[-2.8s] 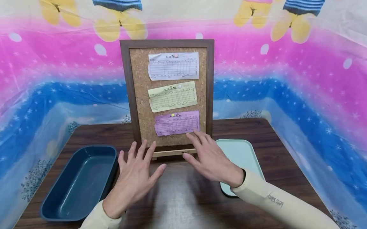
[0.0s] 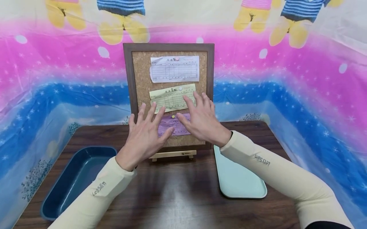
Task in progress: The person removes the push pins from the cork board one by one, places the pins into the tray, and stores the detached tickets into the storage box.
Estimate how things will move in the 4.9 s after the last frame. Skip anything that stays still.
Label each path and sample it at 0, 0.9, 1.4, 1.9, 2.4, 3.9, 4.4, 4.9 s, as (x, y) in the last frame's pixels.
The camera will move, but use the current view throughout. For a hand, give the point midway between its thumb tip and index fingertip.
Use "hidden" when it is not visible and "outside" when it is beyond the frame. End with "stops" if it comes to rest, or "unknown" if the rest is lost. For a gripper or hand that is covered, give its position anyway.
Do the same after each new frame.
right hand: (177, 105) (182, 97) (183, 93) (181, 91) (179, 86) (179, 67) (177, 62) (174, 62)

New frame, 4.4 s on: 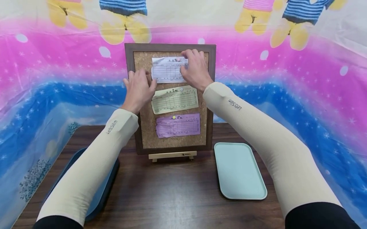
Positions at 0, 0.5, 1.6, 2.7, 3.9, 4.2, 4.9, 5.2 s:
white paper ticket: (175, 70) (175, 70) (174, 70) (175, 68) (158, 66) (152, 67) (134, 74) (128, 76)
pink push pin: (179, 60) (179, 60) (178, 60) (180, 61) (196, 60) (202, 62) (213, 69) (216, 72)
left hand: (151, 79) (152, 78) (153, 76) (150, 74) (131, 72) (125, 73) (108, 81) (101, 83)
right hand: (179, 63) (175, 63) (175, 63) (177, 64) (191, 64) (197, 66) (208, 72) (211, 76)

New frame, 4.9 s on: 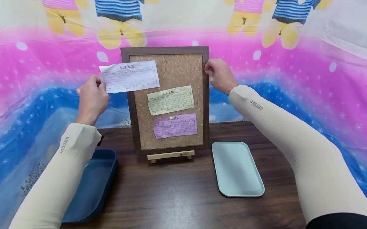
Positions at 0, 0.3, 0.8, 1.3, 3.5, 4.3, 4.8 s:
white paper ticket: (130, 76) (123, 78) (107, 83) (94, 97) (74, 176) (86, 174) (92, 173)
pink push pin: (206, 70) (209, 73) (216, 79) (219, 88) (219, 132) (219, 141) (218, 147)
left hand: (105, 84) (98, 86) (81, 92) (67, 104) (50, 173) unknown
right hand: (202, 73) (205, 77) (212, 82) (216, 91) (215, 133) (215, 141) (213, 147)

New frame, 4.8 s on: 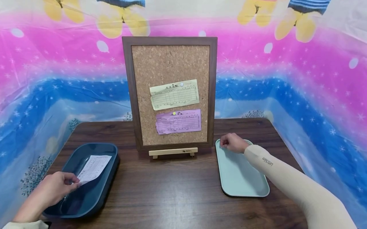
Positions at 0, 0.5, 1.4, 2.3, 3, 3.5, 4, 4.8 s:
left hand: (84, 181) (90, 184) (99, 157) (123, 138) (136, 123) (142, 115) (144, 111) (148, 101)
right hand: (217, 145) (217, 146) (214, 136) (207, 128) (200, 118) (194, 114) (185, 109) (180, 93)

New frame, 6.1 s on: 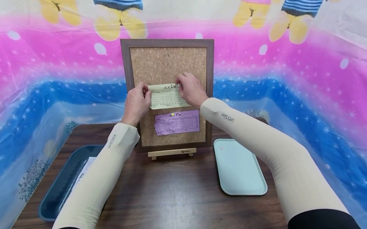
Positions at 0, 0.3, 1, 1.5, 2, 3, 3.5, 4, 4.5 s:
light green paper ticket: (172, 96) (172, 96) (172, 96) (172, 96) (172, 96) (168, 95) (162, 96) (155, 97) (147, 100)
pale blue-white push pin: (178, 85) (178, 85) (178, 85) (178, 85) (178, 85) (180, 87) (187, 86) (197, 86) (204, 91)
left hand: (148, 92) (148, 92) (148, 92) (148, 92) (148, 92) (144, 92) (136, 91) (129, 93) (122, 95)
right hand: (175, 87) (176, 88) (176, 89) (176, 89) (176, 89) (179, 91) (187, 92) (193, 90) (200, 94)

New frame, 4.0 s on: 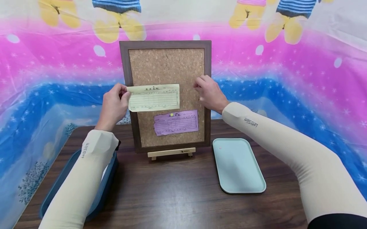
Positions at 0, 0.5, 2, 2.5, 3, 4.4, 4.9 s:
light green paper ticket: (154, 97) (146, 101) (119, 115) (110, 128) (102, 137) (80, 161) (81, 173)
pale blue-white push pin: (195, 87) (202, 91) (218, 107) (217, 117) (218, 124) (220, 142) (220, 147)
left hand: (128, 93) (121, 96) (96, 108) (88, 118) (82, 128) (57, 151) (63, 163)
right hand: (191, 90) (198, 94) (214, 109) (214, 119) (214, 126) (216, 142) (216, 146)

